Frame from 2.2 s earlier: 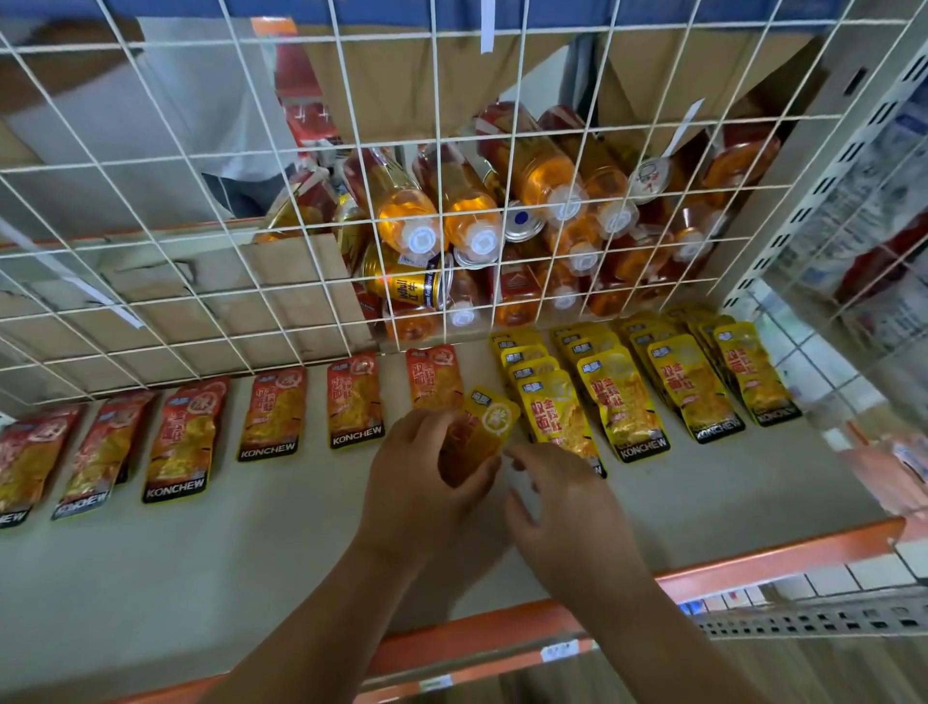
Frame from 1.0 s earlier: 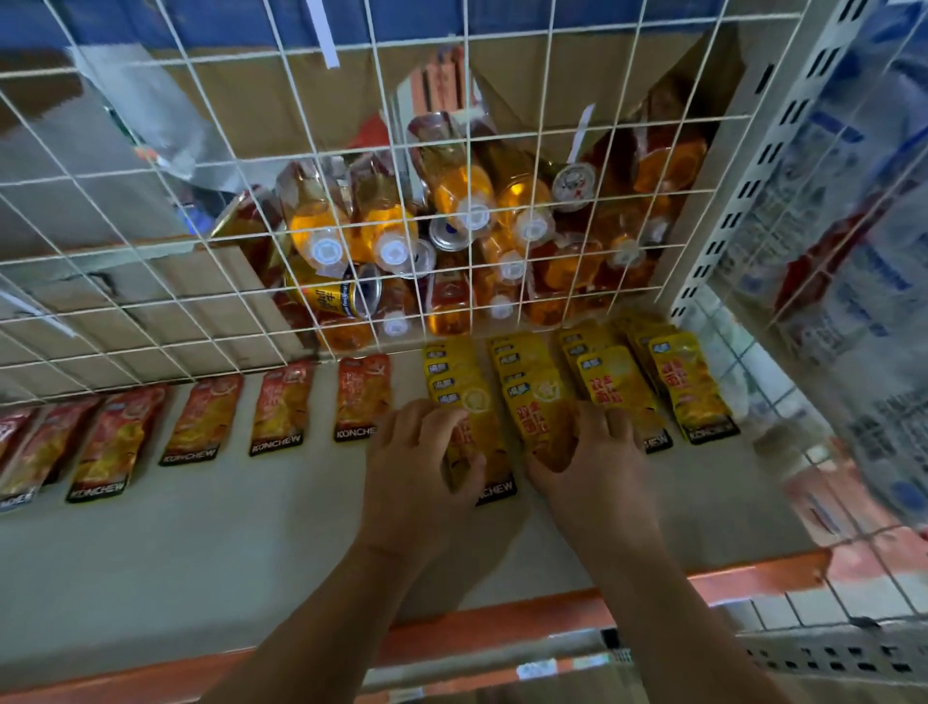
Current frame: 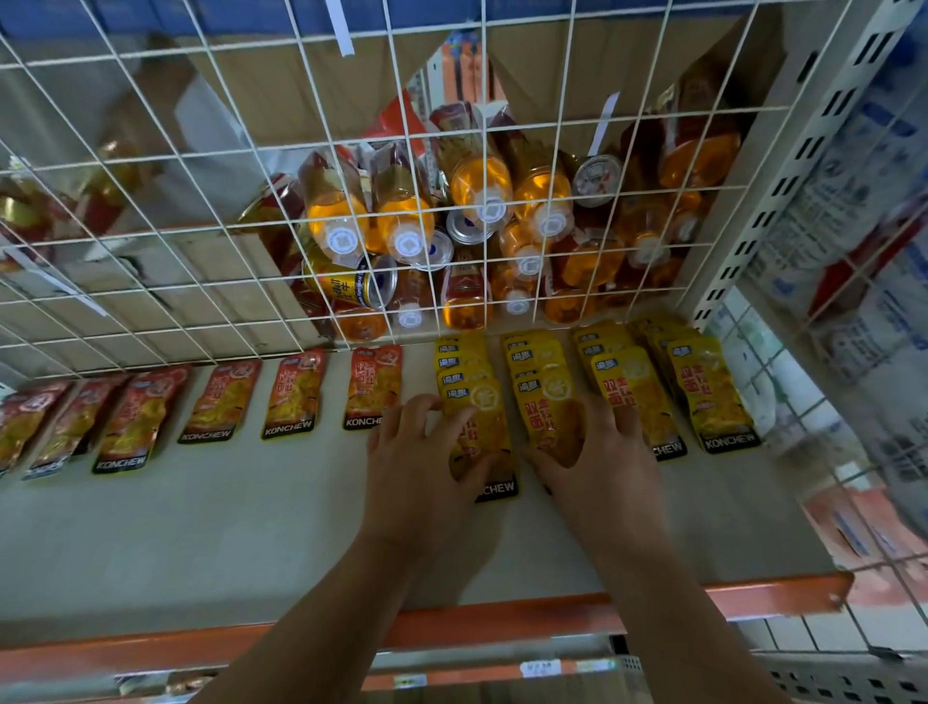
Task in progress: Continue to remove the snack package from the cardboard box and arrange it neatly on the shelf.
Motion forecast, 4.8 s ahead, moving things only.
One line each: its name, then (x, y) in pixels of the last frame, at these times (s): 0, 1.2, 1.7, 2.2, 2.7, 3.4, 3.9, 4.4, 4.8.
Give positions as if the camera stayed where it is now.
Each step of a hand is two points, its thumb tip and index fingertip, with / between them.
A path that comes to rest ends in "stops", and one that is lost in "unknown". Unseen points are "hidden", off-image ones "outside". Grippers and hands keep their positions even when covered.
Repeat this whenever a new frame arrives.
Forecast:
yellow snack packet: (552, 417) (540, 415) (540, 415) (547, 419) (549, 418) (547, 413) (541, 413) (542, 405) (545, 396)
left hand: (487, 452)/(463, 408) (464, 430)/(443, 398) (462, 441)/(455, 415) (467, 443)/(465, 410) (474, 446)/(466, 414) (472, 435)/(462, 397) stops
right hand: (521, 448)/(580, 391) (471, 464)/(466, 406) (499, 452)/(501, 417) (544, 478)/(555, 424) (540, 472)/(559, 417) (533, 463)/(562, 407) (522, 458)/(561, 405) (518, 447)/(569, 394) (524, 438)/(570, 383)

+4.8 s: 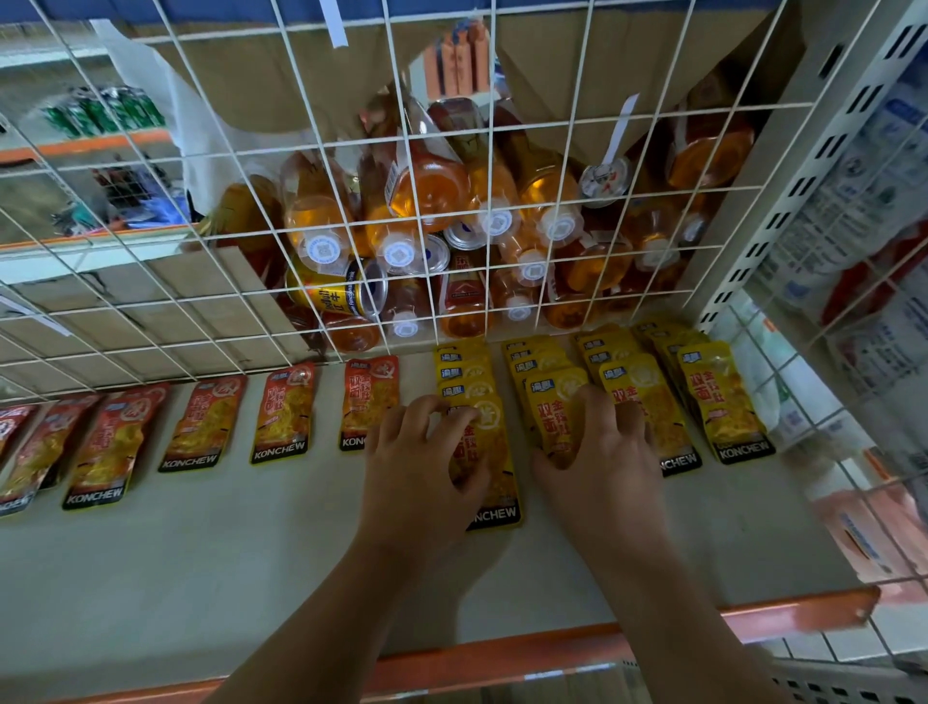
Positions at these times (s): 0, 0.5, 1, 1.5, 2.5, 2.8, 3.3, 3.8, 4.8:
yellow snack packet: (560, 415) (558, 414) (556, 429) (559, 430) (561, 432) (562, 434) (561, 435) (561, 437) hidden
left hand: (483, 452)/(468, 416) (483, 454)/(468, 416) (481, 453)/(466, 415) (482, 454)/(467, 415) (482, 453)/(468, 415) (481, 456)/(469, 415) (481, 455)/(468, 415) (482, 452)/(468, 415) outside
right hand: (533, 454)/(580, 395) (531, 446)/(580, 390) (528, 465)/(577, 413) (534, 464)/(576, 421) (557, 460)/(580, 423) (556, 463)/(578, 426) (559, 467)/(581, 426) (557, 469)/(582, 433) outside

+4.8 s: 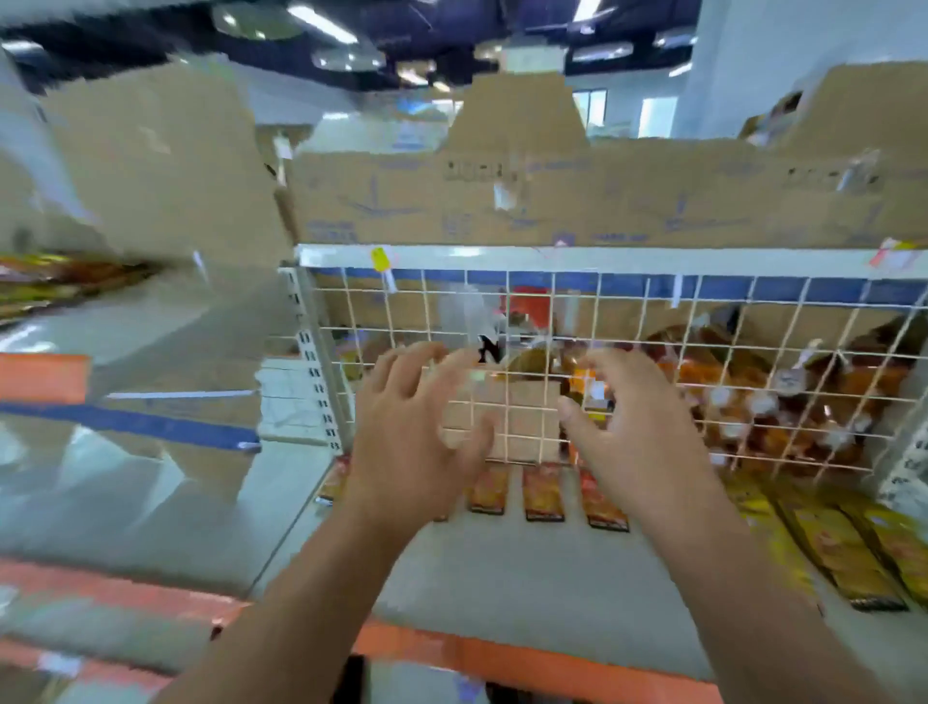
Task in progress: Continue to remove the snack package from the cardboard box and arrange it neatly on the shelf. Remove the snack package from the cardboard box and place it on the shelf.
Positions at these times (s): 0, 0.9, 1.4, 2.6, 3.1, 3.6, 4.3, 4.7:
red snack packet: hidden hidden (29, 267) (65, 313) (62, 304) (54, 300) (272, 351) (390, 506)
red snack packet: hidden hidden (88, 266) (115, 307) (148, 299) (152, 274) (373, 469) (479, 590)
left hand: (480, 410)/(468, 355) outside (4, 290)/(43, 271) (55, 290)/(95, 278) (48, 300)/(93, 285) (32, 309)/(78, 290) (249, 385)/(292, 337) (377, 541)/(406, 499)
right hand: (560, 397)/(573, 351) (8, 247)/(19, 228) (90, 270)/(88, 264) (80, 306)/(129, 286) (123, 300)/(152, 265) (156, 271)/(131, 253) (379, 446)/(368, 398) (480, 575)/(491, 510)

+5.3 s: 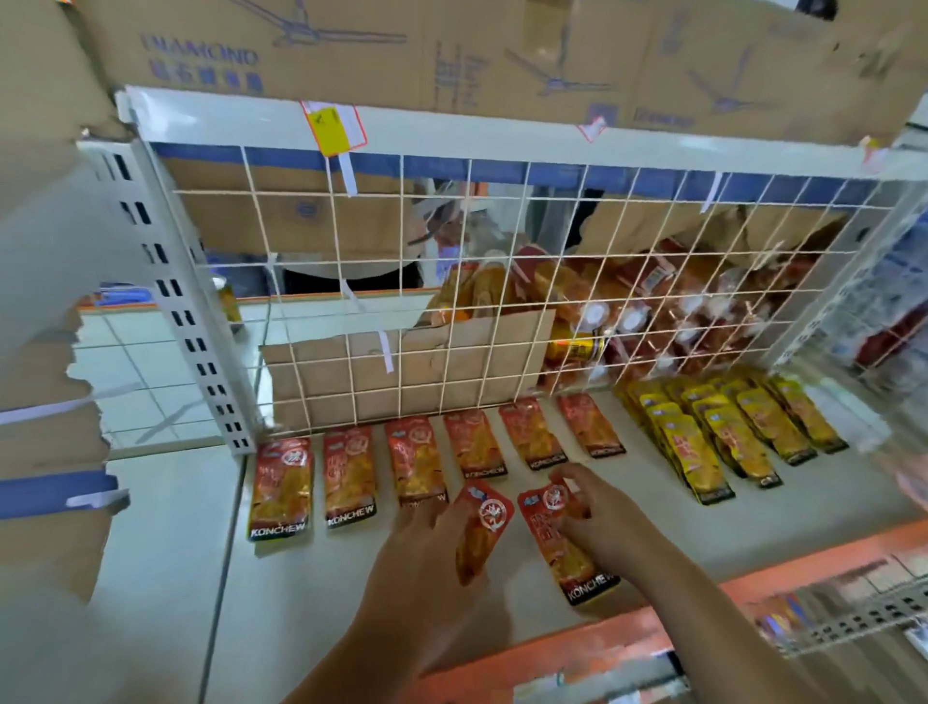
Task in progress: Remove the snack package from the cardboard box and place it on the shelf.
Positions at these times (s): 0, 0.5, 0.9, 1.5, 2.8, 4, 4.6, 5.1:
red snack packet: (478, 531) (502, 520) (497, 460) (488, 442) (483, 440) (481, 439) (490, 445) (490, 445)
red snack packet: (567, 541) (560, 518) (569, 516) (578, 516) (539, 437) (534, 438) (547, 440) hidden
left hand: (497, 562)/(475, 484) (525, 542)/(492, 490) (520, 484)/(493, 468) (511, 453)/(486, 446) (515, 476)/(502, 461) (514, 474)/(500, 461) (514, 476)/(495, 444) (486, 386)/(438, 333)
right hand: (559, 524)/(545, 479) (556, 524)/(541, 481) (591, 548)/(573, 516) (588, 552)/(565, 506) (531, 445)/(548, 408) (530, 445)/(542, 416) (550, 448)/(546, 416) (514, 376)/(500, 314)

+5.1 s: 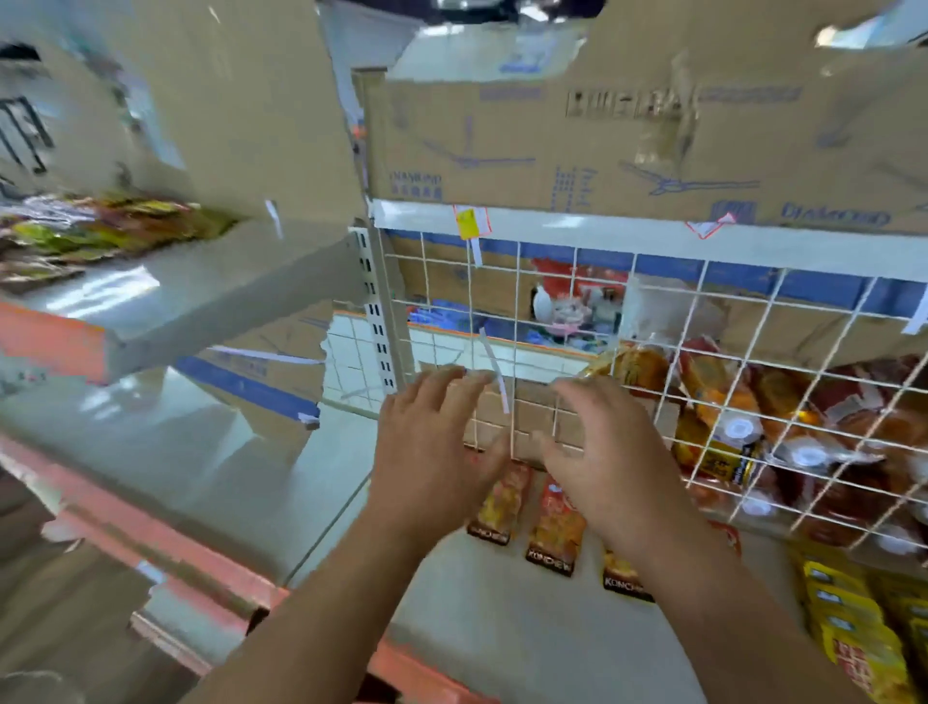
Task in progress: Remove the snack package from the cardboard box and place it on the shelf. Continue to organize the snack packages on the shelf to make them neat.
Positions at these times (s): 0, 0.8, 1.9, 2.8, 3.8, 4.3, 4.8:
red snack packet: hidden hidden (161, 213) (232, 241) (255, 242) (196, 194) (179, 254)
yellow snack packet: hidden hidden (129, 237) (187, 251) (151, 232) (195, 262) (217, 256)
left hand: (501, 429)/(486, 376) outside (128, 189)/(136, 194) (187, 237)/(217, 235) (155, 188)/(169, 206) (174, 181)/(195, 199) (172, 252)/(213, 230)
right hand: (537, 433)/(549, 377) outside (179, 212)/(180, 213) (208, 253)/(240, 232) (225, 248)/(270, 229) (164, 166)/(207, 191) (208, 253)/(221, 235)

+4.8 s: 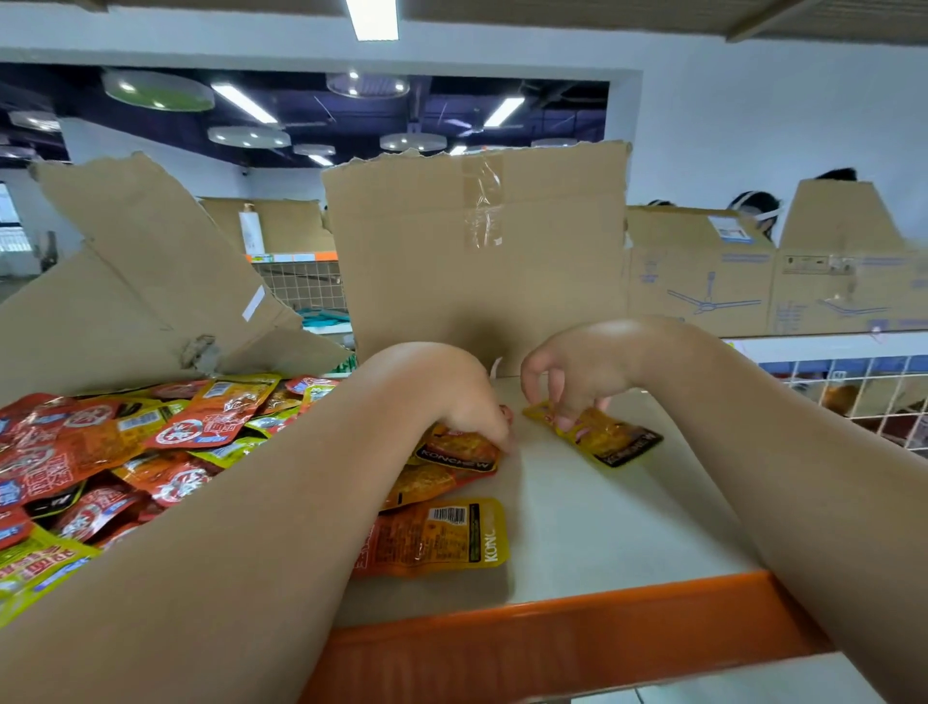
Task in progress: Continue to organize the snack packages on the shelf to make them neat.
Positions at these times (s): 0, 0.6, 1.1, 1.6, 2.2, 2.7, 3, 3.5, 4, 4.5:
red snack packet: (464, 444) (519, 382) outside outside outside outside outside (909, 566) (913, 566) (926, 568)
yellow snack packet: (597, 433) (626, 365) outside outside outside outside outside outside outside outside
left hand: (518, 442)/(478, 404) (528, 396)/(525, 378) outside outside outside outside outside/(915, 576) outside/(903, 572) outside/(902, 572) outside
right hand: (553, 433)/(535, 407) (582, 378)/(600, 359) outside outside outside outside outside outside outside outside

